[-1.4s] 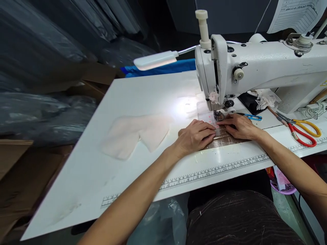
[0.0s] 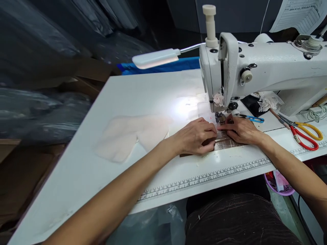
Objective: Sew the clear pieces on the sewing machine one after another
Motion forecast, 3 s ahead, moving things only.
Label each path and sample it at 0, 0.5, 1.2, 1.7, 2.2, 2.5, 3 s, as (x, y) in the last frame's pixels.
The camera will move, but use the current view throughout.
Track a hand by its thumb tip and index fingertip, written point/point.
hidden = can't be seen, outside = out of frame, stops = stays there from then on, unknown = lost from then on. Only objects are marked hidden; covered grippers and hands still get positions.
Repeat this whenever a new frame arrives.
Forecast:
clear plastic piece: (214, 125) (212, 123) (210, 119) (208, 114) (207, 113) (207, 112) (205, 112)
left hand: (214, 141)/(215, 141) (213, 141)/(216, 135) (213, 138)/(216, 127) (214, 136)/(215, 125) (215, 135)/(215, 121) (214, 135)/(215, 121) (214, 132)/(211, 102)
right hand: (226, 130)/(218, 129) (223, 130)/(217, 124) (224, 130)/(217, 125) (226, 121)/(227, 127) (227, 113)/(233, 124) (228, 117)/(231, 125) (228, 114)/(229, 120)

